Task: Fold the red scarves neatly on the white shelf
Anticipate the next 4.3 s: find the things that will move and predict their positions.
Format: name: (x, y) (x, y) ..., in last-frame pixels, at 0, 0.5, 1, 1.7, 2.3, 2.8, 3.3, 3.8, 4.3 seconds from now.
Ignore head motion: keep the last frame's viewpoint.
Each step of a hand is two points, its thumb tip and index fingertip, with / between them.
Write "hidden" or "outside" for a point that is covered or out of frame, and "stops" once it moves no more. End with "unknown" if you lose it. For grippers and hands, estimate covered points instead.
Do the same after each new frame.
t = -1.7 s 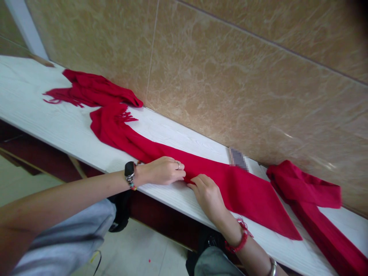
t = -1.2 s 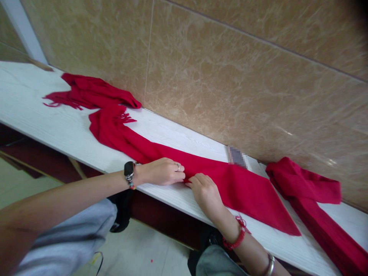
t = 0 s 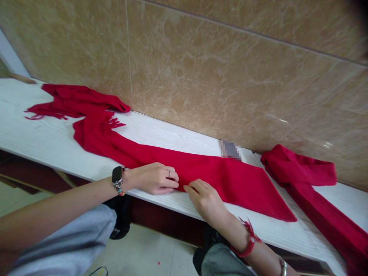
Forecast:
red fringed scarf: (183, 169) (184, 167) (189, 166) (190, 167) (190, 166) (191, 167) (193, 173) (194, 173) (194, 178)
left hand: (173, 189)/(176, 190) (174, 176)/(179, 176) unknown
right hand: (188, 191)/(185, 193) (194, 191)/(183, 188) (194, 192)/(183, 190) (195, 192)/(183, 189) (196, 193)/(184, 189) (196, 193)/(184, 189) (198, 192)/(185, 187) (205, 191)/(197, 188) (208, 194)/(200, 193)

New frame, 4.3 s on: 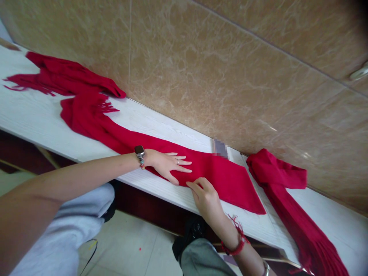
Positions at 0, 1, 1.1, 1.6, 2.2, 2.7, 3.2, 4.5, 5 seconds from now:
red fringed scarf: (181, 170) (183, 157) (184, 158) (185, 159) (180, 162) (172, 157) (167, 158) (164, 158) (162, 158)
left hand: (177, 185)/(190, 175) (179, 183)/(183, 179) (178, 178)/(182, 180) (180, 176)/(180, 179) (175, 186)/(181, 189) (172, 205)/(180, 191) (156, 203)/(175, 187) (144, 200)/(166, 181) unknown
right hand: (193, 186)/(185, 185) (196, 187)/(190, 183) (196, 185)/(190, 184) (193, 182)/(189, 188) (199, 184)/(190, 181) (181, 160)/(176, 151) (172, 163)/(167, 153) (170, 166)/(162, 157) (169, 163)/(162, 154)

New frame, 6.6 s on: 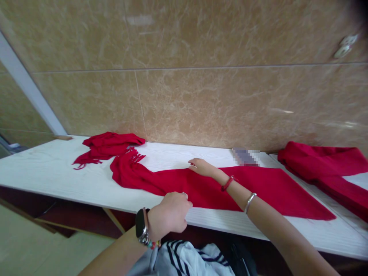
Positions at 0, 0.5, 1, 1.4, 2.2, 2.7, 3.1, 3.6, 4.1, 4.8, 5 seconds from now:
red fringed scarf: (193, 186) (197, 187) (197, 188) (198, 187) (197, 187) (197, 192) (195, 192) (194, 191) (195, 186) stops
left hand: (186, 221)/(189, 212) (188, 212)/(191, 209) (190, 214)/(193, 207) (191, 217)/(193, 209) (188, 224)/(193, 204) (182, 227)/(190, 202) (186, 216)/(181, 200) (187, 212)/(187, 201) (193, 205)/(190, 197) (198, 205)/(192, 198) (197, 205)/(191, 199)
right hand: (190, 168)/(188, 164) (185, 170)/(182, 168) (186, 170)/(182, 168) (184, 168)/(181, 167) (184, 167)/(181, 166) (183, 183)/(176, 178) (187, 177)/(179, 171) (193, 178)/(186, 179) (188, 172)/(186, 171) (185, 171)/(185, 169) (183, 168)/(183, 169)

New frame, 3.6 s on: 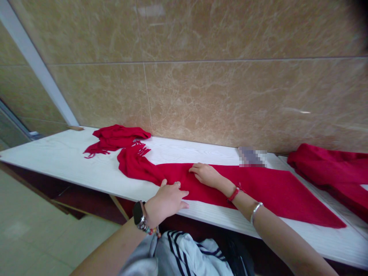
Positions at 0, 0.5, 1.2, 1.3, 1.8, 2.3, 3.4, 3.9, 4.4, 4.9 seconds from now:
red fringed scarf: (196, 186) (197, 181) (198, 179) (197, 179) (197, 177) (199, 178) (199, 182) (196, 179) (206, 178) (207, 181)
left hand: (188, 205)/(188, 195) (194, 199)/(191, 192) (199, 199)/(193, 193) (198, 199)/(192, 193) (199, 198)/(192, 194) (194, 195)/(190, 190) (182, 168)/(183, 166) (179, 163)/(179, 163) (178, 165)/(177, 164) (176, 165)/(176, 164)
right hand: (196, 174)/(188, 174) (191, 167)/(189, 166) (188, 166)/(188, 164) (187, 163)/(186, 164) (188, 161)/(187, 161) (195, 162)/(195, 163) (192, 180)/(189, 171) (192, 180)/(189, 171) (190, 199)/(184, 191) (191, 191)/(180, 190)

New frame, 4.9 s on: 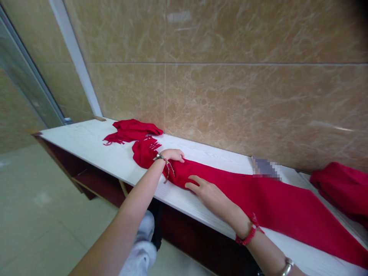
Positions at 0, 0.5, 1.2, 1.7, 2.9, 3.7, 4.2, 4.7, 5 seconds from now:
left hand: (183, 163)/(183, 163) (180, 161)/(181, 162) (179, 160)/(182, 159) (179, 162)/(182, 158) (137, 155)/(148, 152) (134, 149)/(136, 151) (181, 161)/(179, 161) (183, 162)/(193, 156) (190, 176)/(197, 170)
right hand: (194, 190)/(183, 187) (180, 179)/(180, 180) (185, 180)/(182, 177) (178, 188)/(177, 192) (182, 187)/(176, 183) (181, 187)/(175, 182) (181, 185)/(177, 183) (174, 189)/(173, 182) (205, 187)/(206, 175)

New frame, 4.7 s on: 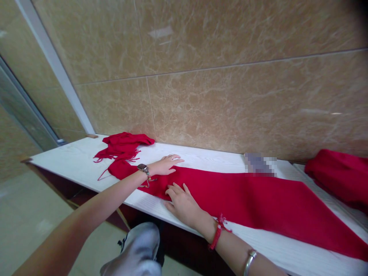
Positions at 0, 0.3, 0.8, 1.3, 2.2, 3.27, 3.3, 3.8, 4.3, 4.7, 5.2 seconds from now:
red fringed scarf: (201, 189) (200, 189) (200, 189) (199, 189) (202, 190) (209, 191) (209, 191) (208, 188) (203, 190) stops
left hand: (175, 171)/(184, 163) (182, 184)/(190, 176) (171, 182)/(179, 184) (165, 178)/(172, 181) (179, 183)/(185, 176) (164, 175)/(173, 163) (164, 178)/(173, 164) (155, 171)/(162, 172) (170, 165)/(171, 162) (164, 171)/(168, 166) (170, 182)/(177, 171)
right hand: (164, 201)/(164, 194) (197, 195)/(198, 181) (203, 196)/(201, 182) unknown

